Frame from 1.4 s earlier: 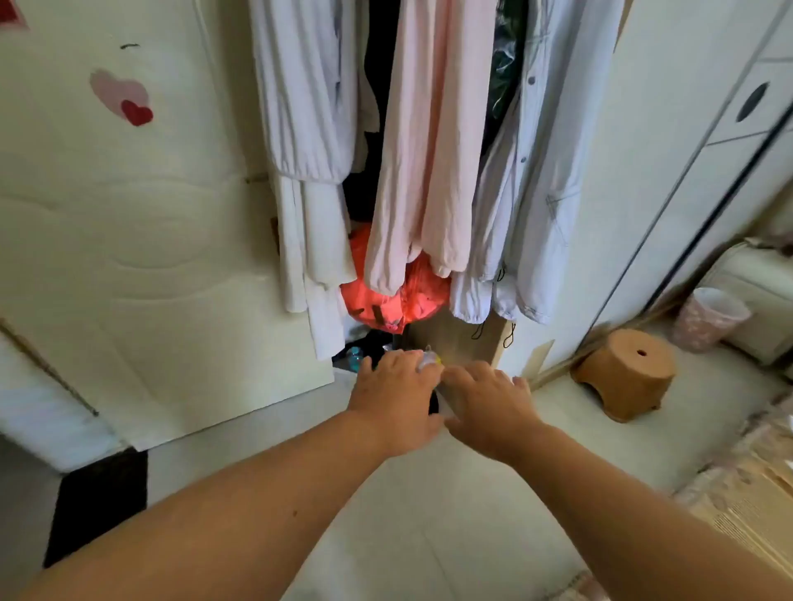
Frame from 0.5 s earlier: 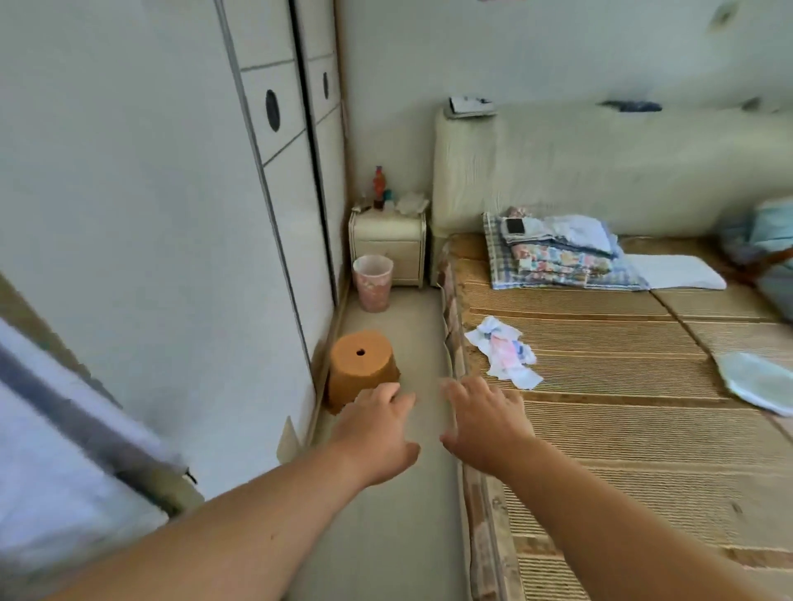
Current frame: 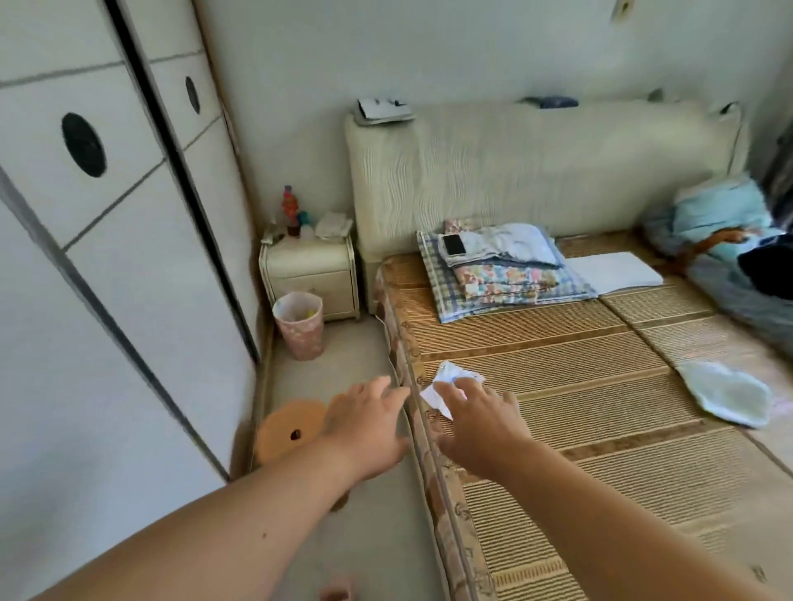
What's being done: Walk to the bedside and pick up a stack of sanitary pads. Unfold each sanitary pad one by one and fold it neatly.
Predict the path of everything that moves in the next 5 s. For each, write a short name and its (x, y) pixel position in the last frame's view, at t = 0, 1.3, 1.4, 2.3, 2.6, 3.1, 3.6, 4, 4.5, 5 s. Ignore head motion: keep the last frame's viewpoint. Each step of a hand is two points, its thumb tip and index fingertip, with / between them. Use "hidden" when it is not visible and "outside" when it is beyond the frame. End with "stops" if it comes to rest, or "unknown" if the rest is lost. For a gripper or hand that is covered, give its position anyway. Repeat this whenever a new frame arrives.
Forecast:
pink patterned pad: (473, 407) (473, 407) (473, 407) (473, 407) (473, 407) (473, 407) (473, 407) (473, 407) (476, 373) (476, 362)
left hand: (416, 437)/(407, 386) (516, 273)/(541, 259) (515, 271)/(541, 259) (512, 366)/(533, 353) (483, 362)/(504, 347) (433, 370)/(456, 356) (445, 396)/(470, 389) (458, 377)/(477, 369) (474, 348)/(475, 349) (469, 329)/(468, 333)
right hand: (435, 430)/(437, 380) (524, 280)/(554, 262) (523, 282)/(556, 267) (512, 367)/(536, 355) (485, 363)/(509, 352) (440, 377)/(468, 372) (448, 395)/(482, 398) (460, 375)/(485, 381) (465, 378)/(488, 383) (486, 375)/(480, 378)

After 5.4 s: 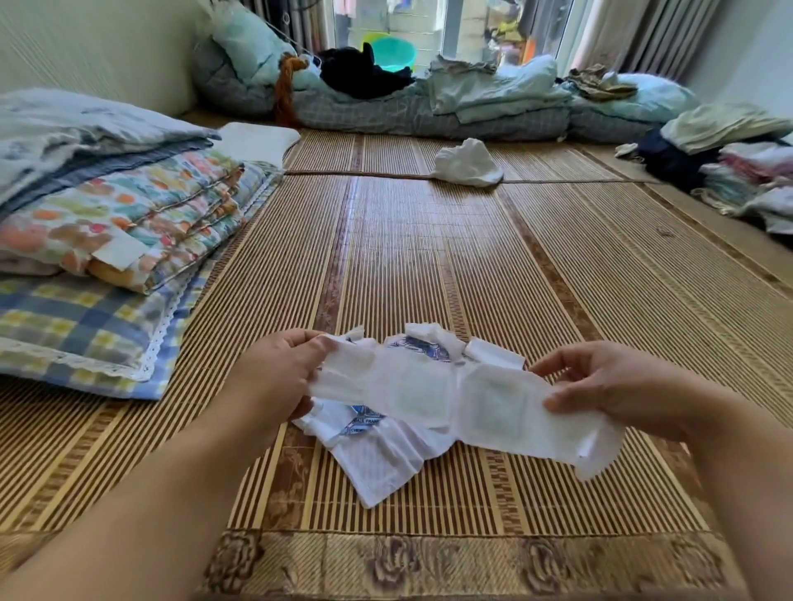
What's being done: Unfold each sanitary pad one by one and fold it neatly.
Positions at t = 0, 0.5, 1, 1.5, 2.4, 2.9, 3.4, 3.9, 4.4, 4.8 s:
pink patterned pad: (456, 399) (485, 434) (479, 460) (485, 475) (481, 471) (502, 474) (492, 455) (578, 382) (633, 416) (633, 416)
blue patterned pad: (365, 418) (365, 418) (365, 418) (365, 418) (365, 418) (365, 418) (365, 418) (365, 418) (365, 418) (409, 367)
left hand: (322, 338)/(338, 350) (381, 420)/(355, 424) (318, 450)/(312, 466) (355, 426)/(366, 432) (420, 449)/(397, 422) (436, 447)/(423, 458) (487, 426)/(495, 434) (449, 415)/(443, 406) (436, 417)/(433, 371) (395, 381)/(393, 382)
right hand: (538, 406)/(526, 381) (585, 422)/(589, 438) (589, 437)/(590, 430) (540, 428)/(534, 407) (511, 467)/(486, 427) (523, 470)/(560, 465) (473, 421)/(455, 429) (588, 372)/(598, 338) (504, 401)/(510, 367) (445, 408)/(452, 377)

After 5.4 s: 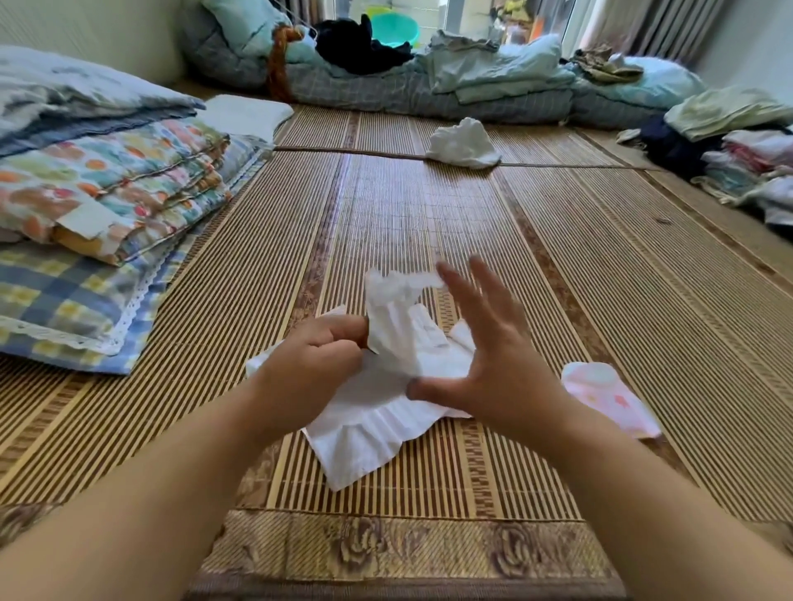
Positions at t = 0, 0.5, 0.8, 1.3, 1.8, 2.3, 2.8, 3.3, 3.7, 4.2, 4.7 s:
blue patterned pad: (399, 337) (359, 506) (397, 439) (407, 437) (417, 466) (413, 469) (411, 458) (418, 453) (419, 455) (430, 437) (420, 458)
left hand: (362, 363)/(405, 368) (350, 427)/(349, 437) (369, 433)/(379, 413) (289, 409)/(289, 416) (264, 430)/(265, 438) (363, 401)/(351, 403) (388, 376)/(373, 369) (347, 427)/(328, 423) (346, 419)/(336, 402) (386, 393)/(385, 355) (398, 410)/(405, 370)
right hand: (403, 390)/(437, 255) (404, 434)/(400, 420) (440, 361)/(454, 382) (539, 418)/(541, 421) (571, 403)/(570, 411) (435, 401)/(453, 414) (456, 388)/(459, 398) (475, 433)/(493, 439) (484, 413)/(499, 429) (456, 373)/(457, 397) (416, 395)/(421, 415)

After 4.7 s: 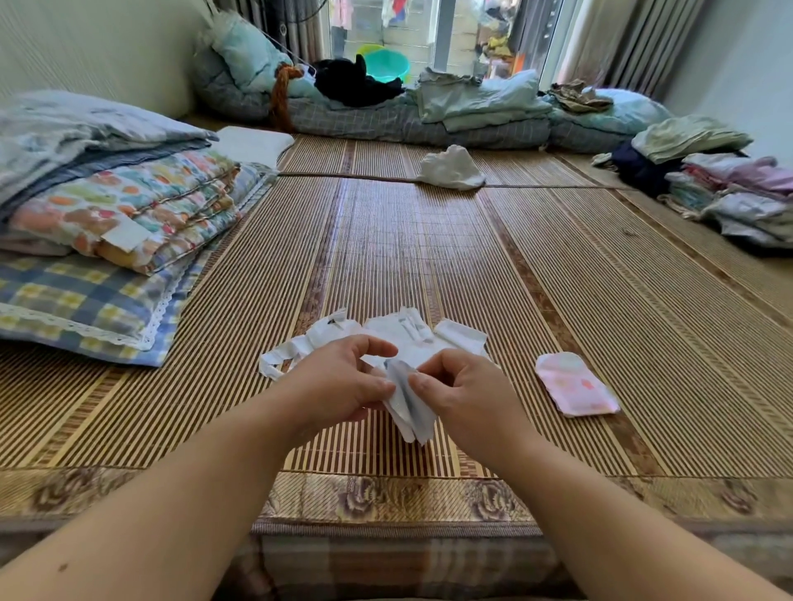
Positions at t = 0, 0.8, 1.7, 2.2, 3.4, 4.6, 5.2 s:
blue patterned pad: (410, 399) (409, 410) (422, 382) (577, 378) stops
pale pink pad: (384, 345) (384, 345) (384, 345) (384, 345) (394, 356) (394, 391) (412, 451)
left hand: (394, 384)/(400, 353) (359, 402)/(356, 406) (408, 349)/(418, 361) (390, 388)/(387, 384) (377, 342)/(376, 370) (294, 364)/(302, 357) (289, 417)/(297, 398)
right hand: (408, 370)/(413, 387) (459, 363)/(458, 377) (417, 386)/(422, 380) (576, 351)/(581, 338) (428, 356)/(433, 365) (497, 396)/(505, 392) (518, 384)/(531, 391)

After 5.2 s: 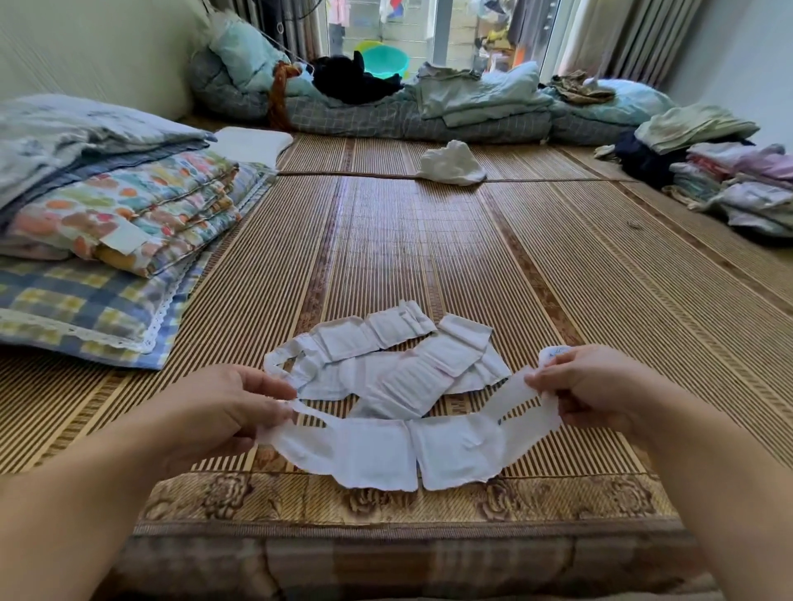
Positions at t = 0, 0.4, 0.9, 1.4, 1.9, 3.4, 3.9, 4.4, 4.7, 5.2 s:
pale pink pad: (413, 452) (412, 455) (412, 458) (419, 455) (421, 454) (442, 433) (505, 356) (583, 368) stops
pink patterned pad: (428, 372) (428, 372) (428, 372) (428, 372) (428, 372) (428, 372) (428, 372) (428, 372) (428, 372) (406, 378)
left hand: (289, 419)/(298, 400) (341, 415)/(353, 387) (400, 414)/(419, 387) (407, 444)/(434, 422) (422, 460)/(406, 356) (438, 404)/(437, 374) (450, 362)/(440, 343) (408, 396)/(401, 372) (366, 365)/(348, 336) (394, 397)/(375, 398)
right hand: (521, 382)/(535, 389) (429, 405)/(429, 429) (439, 437)/(425, 433) (481, 425)/(484, 420) (454, 450)/(482, 411) (427, 395)/(424, 390) (515, 352)/(511, 366) (597, 360)/(607, 351) (557, 332)/(568, 302) (419, 391)/(397, 341)

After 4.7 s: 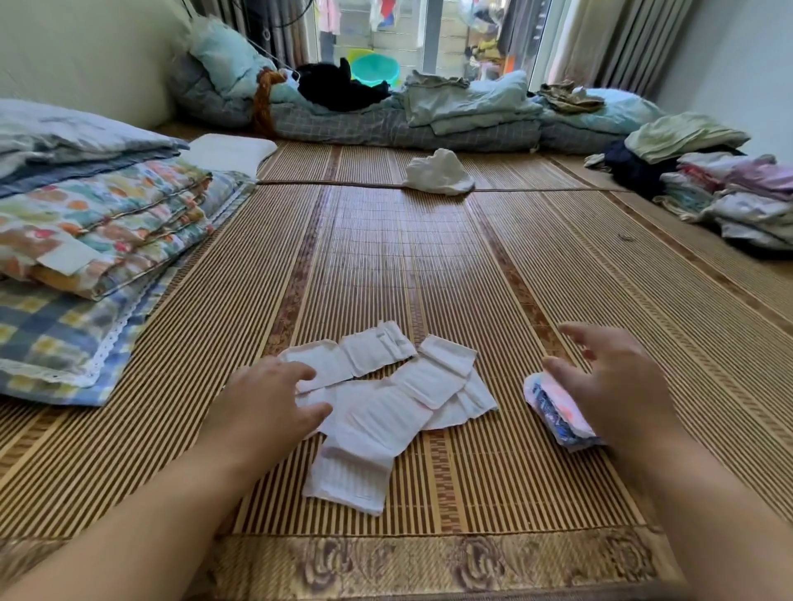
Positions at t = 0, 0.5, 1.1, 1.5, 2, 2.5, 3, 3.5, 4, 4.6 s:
pink patterned pad: (405, 401) (383, 423) (386, 424) (383, 458) (377, 458) (372, 460) (377, 461) (378, 455) (362, 461) (411, 407)
left hand: (334, 398)/(316, 365) (365, 434)/(343, 437) (312, 419)/(301, 417) (258, 479)/(273, 442) (225, 437)/(224, 441) (338, 410)/(331, 417) (337, 403)/(328, 397) (292, 446)/(286, 462) (361, 417)/(368, 358) (384, 389)/(388, 359)
right hand: (544, 361)/(556, 326) (394, 426)/(371, 369) (422, 436)/(436, 433) (501, 410)/(500, 415) (499, 409)/(505, 422) (380, 420)/(396, 451) (448, 406)/(447, 417) (445, 434)/(455, 440) (364, 402)/(358, 363) (418, 377)/(420, 408)

